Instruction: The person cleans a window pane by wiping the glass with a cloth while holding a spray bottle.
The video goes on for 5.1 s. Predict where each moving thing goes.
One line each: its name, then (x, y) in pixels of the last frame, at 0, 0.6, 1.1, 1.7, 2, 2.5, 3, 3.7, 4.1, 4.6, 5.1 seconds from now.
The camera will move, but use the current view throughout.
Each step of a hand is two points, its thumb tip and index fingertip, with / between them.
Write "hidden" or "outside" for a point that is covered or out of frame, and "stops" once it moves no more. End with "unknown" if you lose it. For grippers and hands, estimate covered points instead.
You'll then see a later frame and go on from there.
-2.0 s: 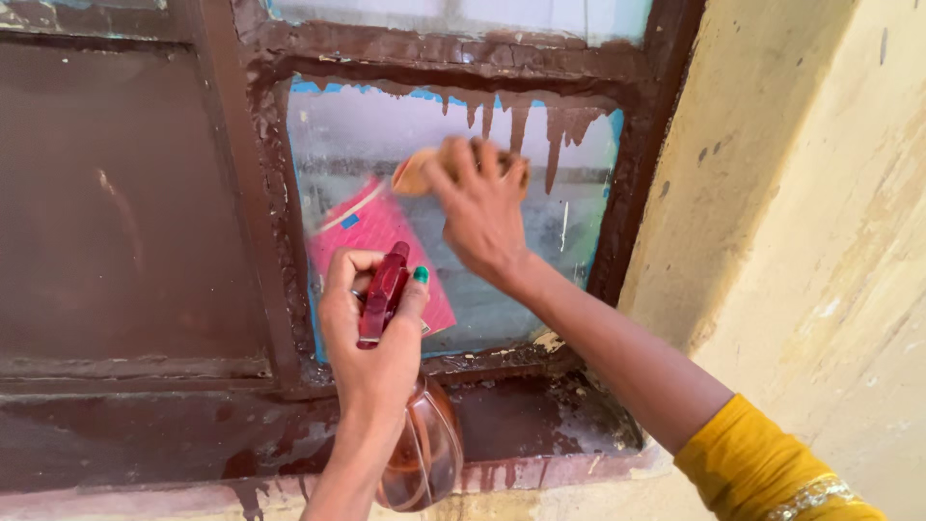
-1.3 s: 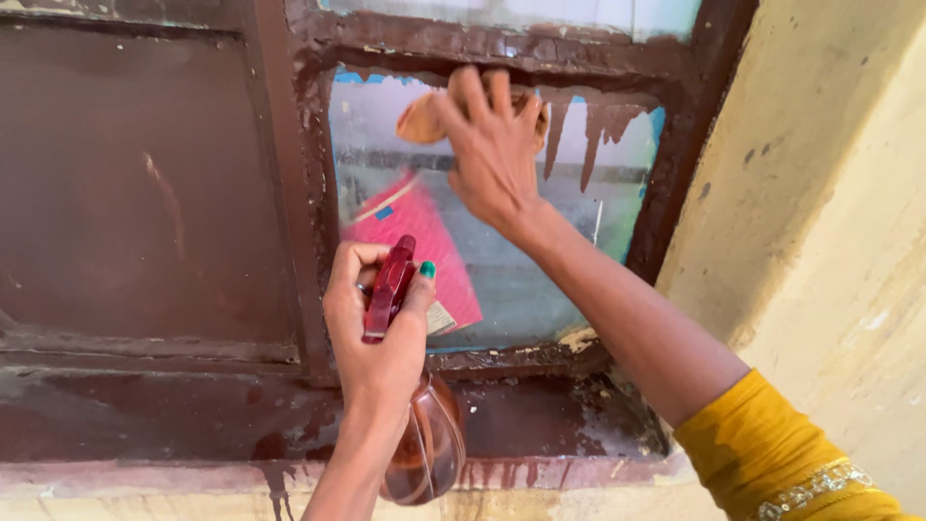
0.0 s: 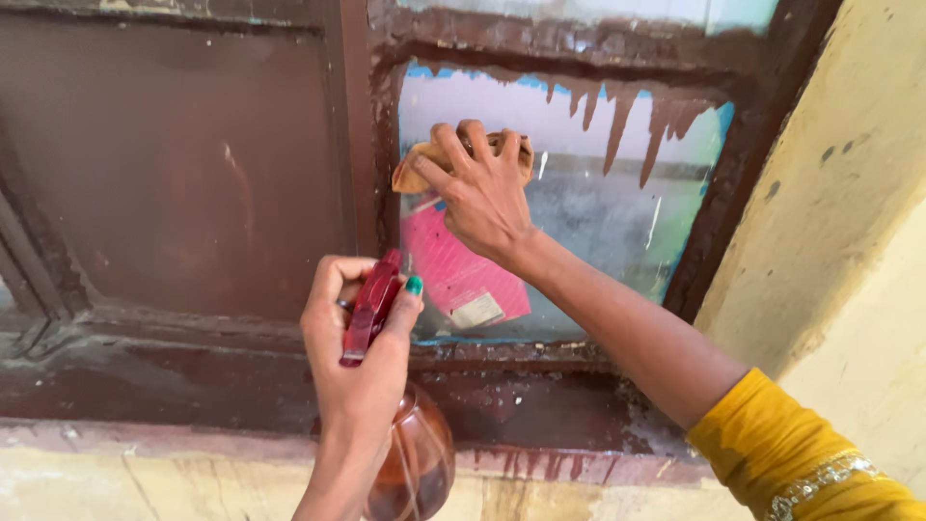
spray bottle with red nozzle: (363, 331) (336, 370) (317, 415) (302, 472) (288, 510) outside outside outside (607, 492) (558, 376) (497, 397)
orange cloth: (463, 161) (453, 193) (488, 154) (485, 165) (507, 183) (549, 190) (605, 153) (609, 230) (633, 137) (620, 134) (553, 156)
left hand: (414, 287)/(392, 281) (400, 317)/(368, 308) (392, 350)/(357, 343) (391, 396)/(353, 384) (380, 431)/(340, 421) (405, 492)/(357, 485) outside (642, 427)/(610, 434) (666, 404)/(636, 403) (601, 333)/(580, 324) (542, 350)/(522, 341)
right hand: (454, 198)/(417, 162) (451, 224)/(408, 204) (481, 187)/(447, 160) (487, 199)/(420, 184) (504, 210)/(461, 177) (541, 225)/(511, 193) (595, 187)/(565, 135) (604, 247)/(555, 234) (615, 178)/(586, 130) (601, 177)/(567, 159) (547, 187)/(498, 170)

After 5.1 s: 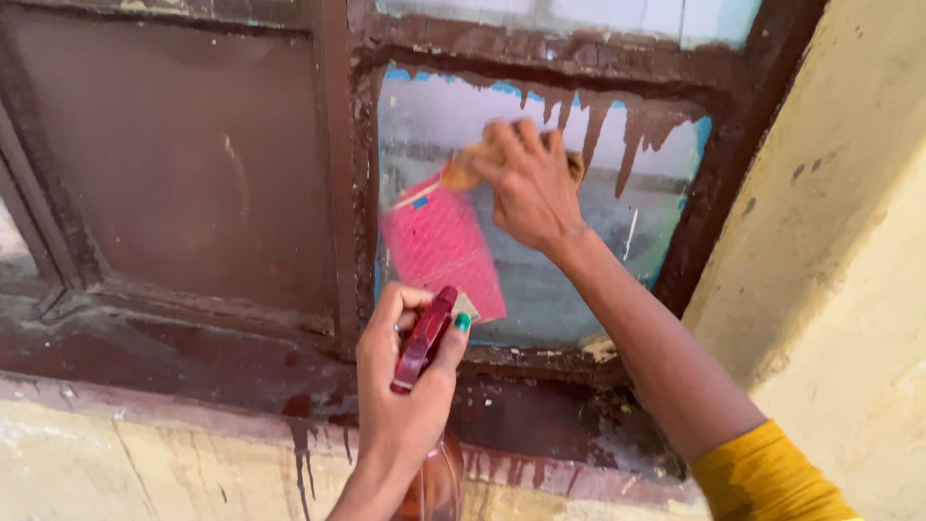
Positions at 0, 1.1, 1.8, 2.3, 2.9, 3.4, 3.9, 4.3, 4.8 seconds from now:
spray bottle with red nozzle: (415, 359) (342, 353) (304, 364) (318, 367) (362, 352) (390, 347) (416, 335) (434, 336) (453, 338)
orange cloth: (512, 165) (441, 137) (434, 112) (458, 90) (527, 110) (549, 114) (569, 141) (568, 182) (577, 227)
left hand: (459, 325)/(440, 315) (390, 317)/(369, 306) (361, 322)/(340, 311) (372, 326)/(355, 315) (411, 317)/(394, 307) (436, 312)/(419, 304) (466, 302)/(448, 297) (480, 307)/(463, 300) (502, 315)/(484, 306)
right hand: (507, 193)/(463, 175) (427, 157)/(399, 138) (406, 133)/(395, 98) (433, 102)/(418, 59) (503, 130)/(491, 98) (516, 141)/(511, 119) (543, 161)/(529, 131) (544, 190)/(510, 179) (560, 238)/(539, 225)

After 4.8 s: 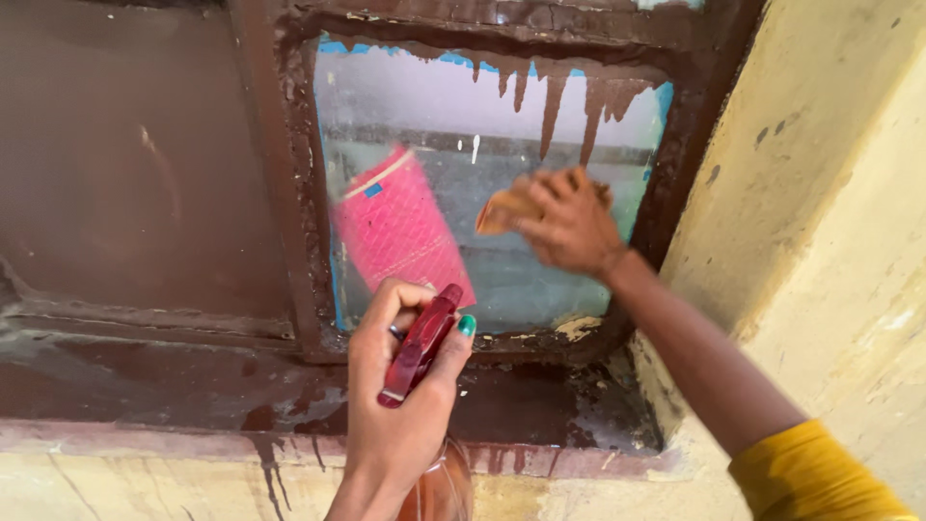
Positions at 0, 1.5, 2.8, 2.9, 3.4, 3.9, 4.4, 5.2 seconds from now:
spray bottle with red nozzle: (408, 366) (478, 327) (428, 320) (412, 322) (372, 315) (349, 304) (314, 279) (270, 306)
orange cloth: (541, 207) (601, 177) (599, 127) (612, 98) (549, 98) (493, 108) (447, 96) (383, 129)
left hand: (465, 329)/(442, 322) (528, 295)/(511, 287) (479, 288)/(459, 283) (464, 287)/(445, 283) (427, 283)/(404, 275) (400, 275)/(380, 263) (370, 239)/(345, 232) (325, 269)/(302, 252)
right hand: (523, 220)/(499, 207) (593, 205)/(561, 178) (578, 141)/(565, 127) (584, 115)/(572, 92) (519, 110)/(506, 78) (459, 127)/(444, 94) (408, 126)/(389, 102) (356, 151)/(323, 103)

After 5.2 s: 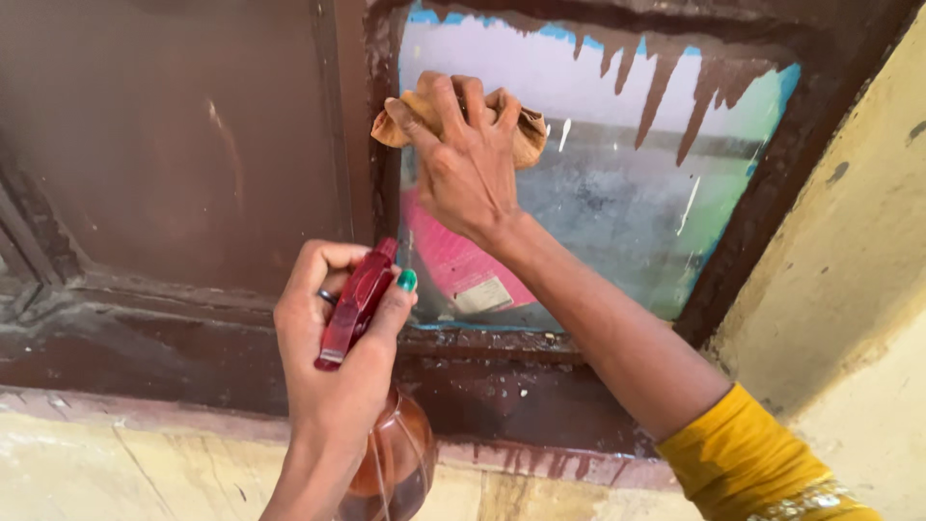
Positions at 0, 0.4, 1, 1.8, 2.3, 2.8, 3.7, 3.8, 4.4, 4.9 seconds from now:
spray bottle with red nozzle: (347, 324) (358, 328) (464, 352) (588, 337) (561, 276) (567, 299) (583, 328) (580, 325) (564, 329) (515, 317)
orange cloth: (459, 126) (470, 148) (561, 196) (711, 94) (696, 138) (656, 192) (641, 253) (640, 249) (664, 216) (634, 200)
left hand: (405, 283)/(382, 265) (428, 281)/(398, 266) (531, 301)/(497, 287) (643, 290)/(616, 282) (605, 245)/(581, 236) (612, 268)/(593, 258) (623, 304)/(612, 292) (619, 304)/(605, 291) (607, 303)/(589, 294) (556, 289)/(538, 286)
right hand: (427, 150)/(397, 97) (456, 168)/(422, 146) (547, 226)/(510, 219) (685, 125)/(650, 98) (672, 150)/(642, 139) (643, 202)/(615, 186) (630, 268)/(605, 250) (631, 264)/(605, 244) (659, 216)/(660, 205) (621, 213)/(612, 206)

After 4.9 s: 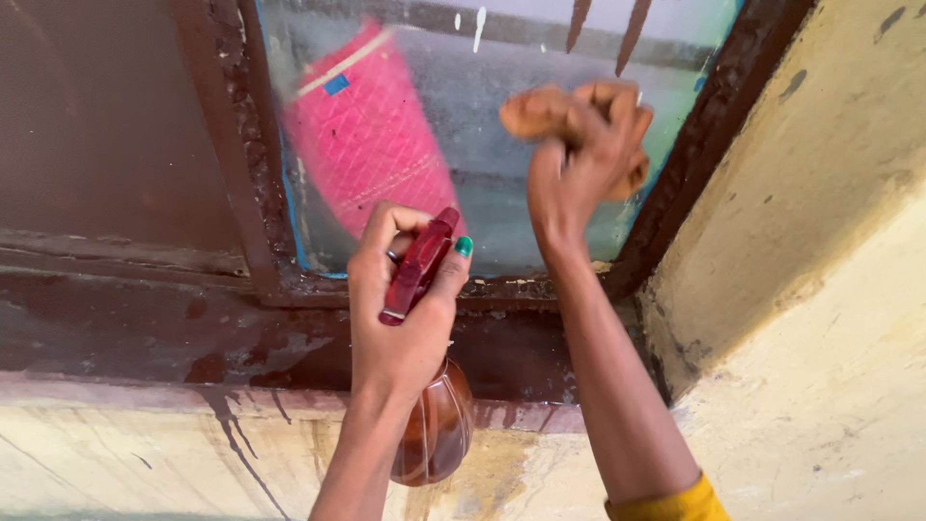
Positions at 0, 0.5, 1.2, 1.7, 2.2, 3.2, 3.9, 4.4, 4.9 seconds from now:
spray bottle with red nozzle: (408, 285) (347, 282) (279, 299) (210, 313) (213, 321) (290, 336) outside outside outside
orange cloth: (574, 127) (502, 133) (433, 152) (364, 179) (337, 199) (553, 45) (548, 106) (579, 138) (606, 127)
left hand: (464, 245)/(439, 243) (404, 248)/(381, 233) (342, 258)/(319, 246) (280, 263)/(251, 252) (277, 278)/(249, 258) (344, 274)/(331, 274) (458, 481)/(434, 470) outside outside
right hand: (559, 145)/(547, 135) (480, 142)/(478, 120) (403, 169)/(389, 129) (321, 199)/(302, 162) (301, 217)/(286, 190) (546, 58)/(488, 61) (530, 136)/(482, 121) (581, 172)/(508, 178) (595, 164)/(548, 144)

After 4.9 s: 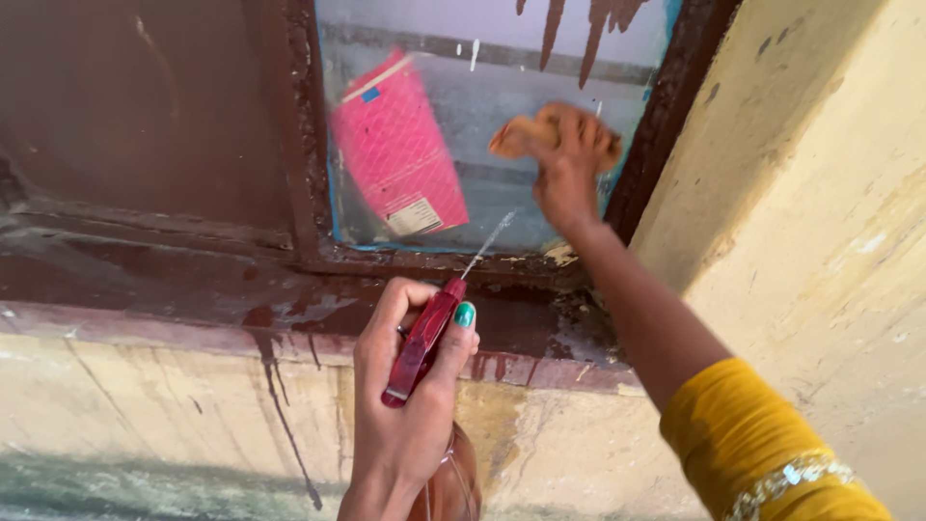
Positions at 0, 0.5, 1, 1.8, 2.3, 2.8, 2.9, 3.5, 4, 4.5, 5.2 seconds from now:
spray bottle with red nozzle: (412, 363) (475, 284) (456, 296) (465, 306) (467, 311) (480, 305) (485, 310) (468, 327) (425, 355) (419, 342) (475, 321)
orange cloth: (556, 139) (587, 99) (549, 198) (549, 209) (583, 102) (603, 63) (600, 69) (606, 36) (619, 23) (567, 130) (625, 94)
left hand: (468, 313)/(452, 321) (515, 245)/(494, 253) (496, 258)/(481, 262) (508, 267)/(492, 272) (508, 269)/(495, 271) (524, 261)/(507, 265) (529, 262)/(512, 265) (527, 271)/(506, 271) (494, 286)/(472, 288) (490, 284)/(464, 285) (538, 268)/(514, 272)
right hand: (551, 164)/(517, 149) (581, 129)/(544, 105) (533, 221)/(510, 207) (531, 230)/(515, 216) (560, 122)/(553, 93) (576, 86)/(555, 71) (572, 79)/(560, 55) (575, 47)/(574, 11) (590, 41)/(572, 17) (567, 147)/(511, 157) (606, 121)/(571, 103)

